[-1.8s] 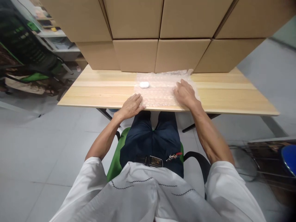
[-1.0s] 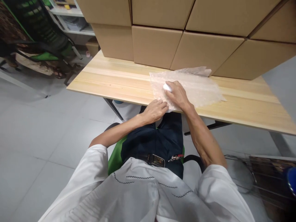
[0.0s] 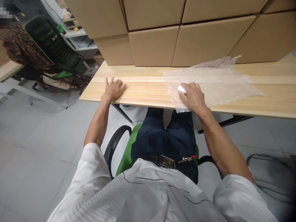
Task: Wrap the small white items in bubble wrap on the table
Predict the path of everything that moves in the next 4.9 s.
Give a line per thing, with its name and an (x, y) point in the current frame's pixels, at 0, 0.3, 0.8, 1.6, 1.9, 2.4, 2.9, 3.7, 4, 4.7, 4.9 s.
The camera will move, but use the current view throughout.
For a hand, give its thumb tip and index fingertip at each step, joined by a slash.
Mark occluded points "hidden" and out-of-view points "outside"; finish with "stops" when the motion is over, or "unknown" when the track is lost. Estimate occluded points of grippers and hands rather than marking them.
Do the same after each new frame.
small white case: (182, 89) (182, 89) (179, 93) (184, 92) (190, 94) (193, 92) (182, 95) (185, 94) (186, 96) (182, 95) (181, 94)
bubble wrap sheet: (208, 84) (207, 83) (203, 83) (193, 79) (194, 79) (201, 77) (202, 79) stops
left hand: (125, 85)/(124, 83) (132, 90)/(130, 83) (175, 109)/(174, 104) (178, 106)/(176, 109) (182, 108)/(186, 100) (183, 95)/(188, 95) (184, 86)/(183, 85) (182, 94)/(183, 88) (181, 94)/(184, 91) (180, 99)/(186, 86) (180, 99)/(186, 81)
right hand: (179, 93)/(178, 85) (180, 93)/(178, 85) (178, 96)/(173, 88) (180, 95)/(178, 88) (184, 95)/(180, 88) (193, 95)/(187, 84) (184, 92)/(182, 92) (186, 98)/(187, 98) (189, 99)/(191, 102) (180, 98)/(175, 91) (181, 98)/(177, 93)

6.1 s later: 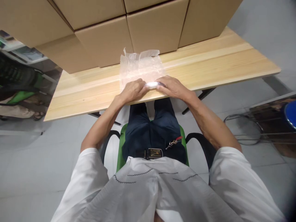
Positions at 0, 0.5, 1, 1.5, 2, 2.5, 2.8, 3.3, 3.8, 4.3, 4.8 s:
small white case: (152, 84) (151, 82) (150, 82) (153, 82) (150, 80) (150, 79) (148, 79) (145, 78) (150, 79) hidden hidden
left hand: (147, 87)/(144, 90) (140, 82)/(138, 86) (125, 81)/(126, 78) (150, 87)/(153, 84) (151, 83)/(150, 80) (149, 76)/(147, 77) (147, 73)/(143, 77) (135, 77)/(134, 79) (147, 85)/(150, 78) (147, 85)/(146, 79) (146, 87)/(145, 81)
right hand: (157, 88)/(154, 87) (157, 79)/(158, 83) (158, 78)/(157, 80) (158, 78)/(157, 79) (155, 85)/(149, 80) (148, 78)/(149, 80) (147, 75)/(150, 79) (143, 74)/(148, 78) (145, 74)/(150, 77) (154, 74)/(157, 77) (143, 78)/(146, 71)

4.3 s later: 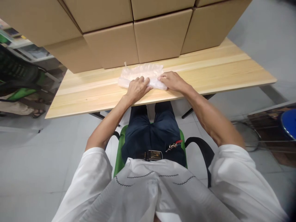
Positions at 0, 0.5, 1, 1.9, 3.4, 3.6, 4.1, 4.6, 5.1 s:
left hand: (149, 88)/(148, 82) (148, 89)/(147, 84) (149, 90)/(145, 79) (143, 78)/(140, 84) (137, 82)/(139, 78) (142, 85)/(143, 75) (147, 82)/(145, 78) (148, 83)/(145, 72) (150, 86)/(147, 73)
right hand: (157, 77)/(159, 80) (146, 81)/(148, 74) (149, 88)/(149, 82) (150, 69)/(153, 72) (141, 79)/(144, 76) (140, 76)/(145, 76) (144, 78)/(144, 75) (142, 79)/(146, 80) (145, 76)/(149, 80)

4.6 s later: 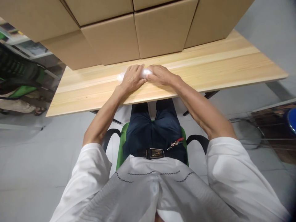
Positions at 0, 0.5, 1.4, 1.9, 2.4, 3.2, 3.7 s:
bubble wrap sheet: (144, 74) (142, 70) (151, 79) (149, 76) (143, 75) stops
left hand: (150, 80)/(146, 69) (152, 83)/(149, 69) (155, 72)/(149, 57) (149, 69)/(147, 67) (149, 68)/(145, 64) (147, 71)/(142, 67) unknown

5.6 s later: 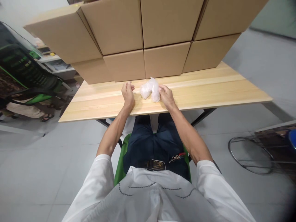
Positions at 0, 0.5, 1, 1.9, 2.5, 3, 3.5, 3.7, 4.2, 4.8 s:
left hand: (128, 80)/(133, 81) (148, 93)/(148, 98) (151, 99)/(152, 97) (124, 89)/(124, 89) (125, 87)/(124, 90) (145, 87)/(139, 76) (161, 100)/(158, 85) (157, 88)/(153, 86) unknown
right hand: (159, 89)/(155, 85) (154, 91)/(152, 83) (150, 93)/(148, 85) (178, 82)/(173, 89) (168, 86)/(170, 86) (166, 88)/(167, 87) (166, 81)/(165, 85) (162, 83)/(164, 86) (156, 98)/(155, 94) (156, 100)/(156, 96)

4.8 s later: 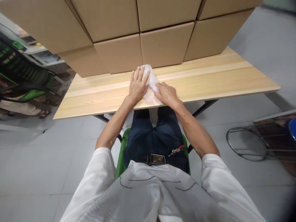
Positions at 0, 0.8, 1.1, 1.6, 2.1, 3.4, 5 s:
small white case: hidden hidden (166, 73) (176, 73) (172, 72) (171, 74) (171, 74)
bubble wrap sheet: (151, 85) (157, 87) (156, 87) (163, 87) (160, 85) (170, 83) (163, 85)
left hand: (153, 83)/(151, 71) (148, 90)/(150, 87) (145, 91)/(148, 86) (144, 90)/(147, 85) (146, 83)/(148, 77) (160, 91)/(153, 83) (164, 91)/(160, 86)
right hand: (155, 93)/(154, 88) (152, 86)/(148, 84) (161, 84)/(159, 83) (183, 82)/(179, 78) (168, 77)/(168, 70) (162, 94)/(160, 87) (160, 94)/(159, 87)

